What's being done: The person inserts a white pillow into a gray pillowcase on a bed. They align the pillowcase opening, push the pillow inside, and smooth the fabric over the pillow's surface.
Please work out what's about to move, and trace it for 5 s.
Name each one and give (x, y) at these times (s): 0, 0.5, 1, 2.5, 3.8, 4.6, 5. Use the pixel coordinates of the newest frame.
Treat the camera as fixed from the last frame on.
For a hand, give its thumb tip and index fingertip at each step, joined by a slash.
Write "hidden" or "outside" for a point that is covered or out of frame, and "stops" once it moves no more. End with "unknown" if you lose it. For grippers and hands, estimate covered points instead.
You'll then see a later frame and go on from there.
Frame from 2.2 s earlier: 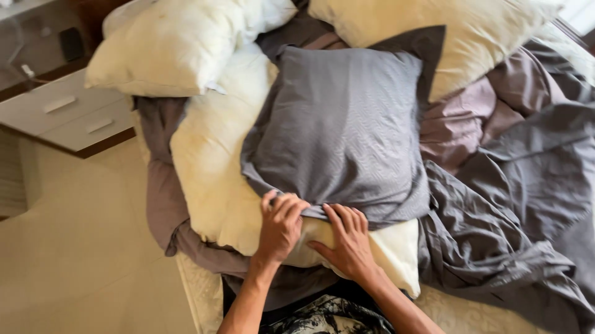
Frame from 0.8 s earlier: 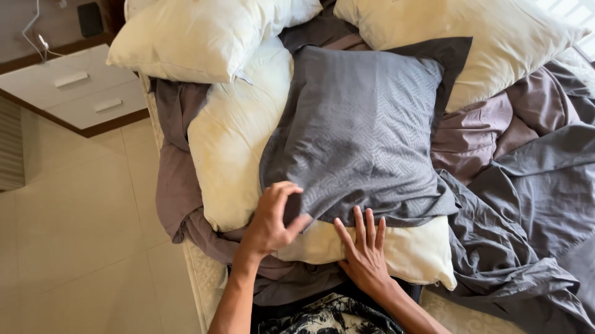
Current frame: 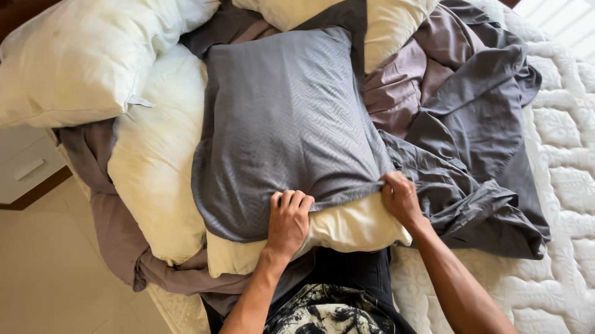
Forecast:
gray pillowcase: (286, 130) (297, 141) (283, 100) (275, 89) (268, 117) (267, 128) (283, 127)
white pillow: (339, 227) (318, 249) (297, 170) (290, 155) (273, 196) (336, 213) (350, 211)
left hand: (308, 213)/(311, 198) (313, 236)/(314, 231) (243, 191)/(219, 161) (279, 224)/(277, 212) (221, 254)/(215, 246) (258, 194)/(246, 193) (227, 198)/(219, 199)
right hand: (389, 188)/(384, 181) (322, 265)/(326, 216) (335, 156)/(319, 127) (324, 133)/(319, 104) (307, 186)/(289, 148) (286, 240)/(279, 209) (287, 234)/(293, 233)

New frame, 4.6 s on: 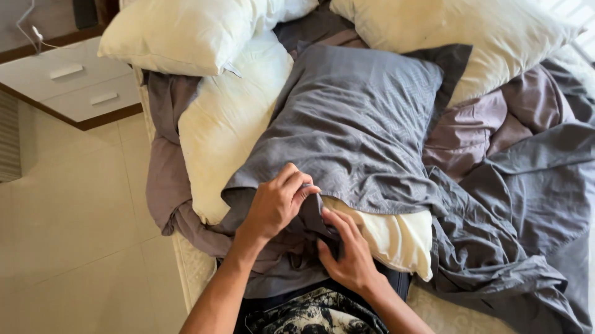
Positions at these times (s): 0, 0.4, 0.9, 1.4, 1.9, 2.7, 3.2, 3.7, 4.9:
gray pillowcase: (346, 130) (357, 133) (365, 146) (362, 148) (365, 143) (363, 150) (361, 151) (357, 148) (361, 143)
white pillow: (386, 234) (395, 236) (406, 237) (354, 241) (390, 239) (379, 254) (391, 252) (375, 255) (359, 241)
left hand: (317, 189)/(306, 185) (285, 184)/(277, 182) (281, 160)/(269, 162) (305, 212)/(290, 200) (350, 221)/(345, 216) (358, 238)/(352, 242) (360, 243)/(348, 237) (370, 285)/(368, 266) (387, 267)/(378, 251)
right hand: (325, 243)/(329, 210) (326, 237)/(330, 238) (443, 296)/(445, 293) (442, 208)/(444, 211) (460, 208)/(459, 210) (408, 257)/(410, 259) (422, 236)/(426, 234) (371, 257)/(384, 210) (423, 231)/(425, 222)

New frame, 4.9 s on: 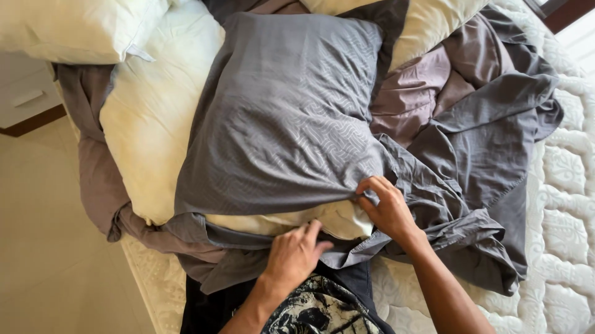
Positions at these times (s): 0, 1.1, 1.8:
gray pillowcase: (286, 119) (287, 121) (274, 119)
white pillow: (297, 221) (258, 223) (232, 221)
left hand: (328, 242)/(319, 227) (330, 223)/(330, 222) (309, 215)/(303, 206)
right hand: (358, 202)/(358, 193) (371, 212)/(375, 206) (321, 214)/(320, 197)

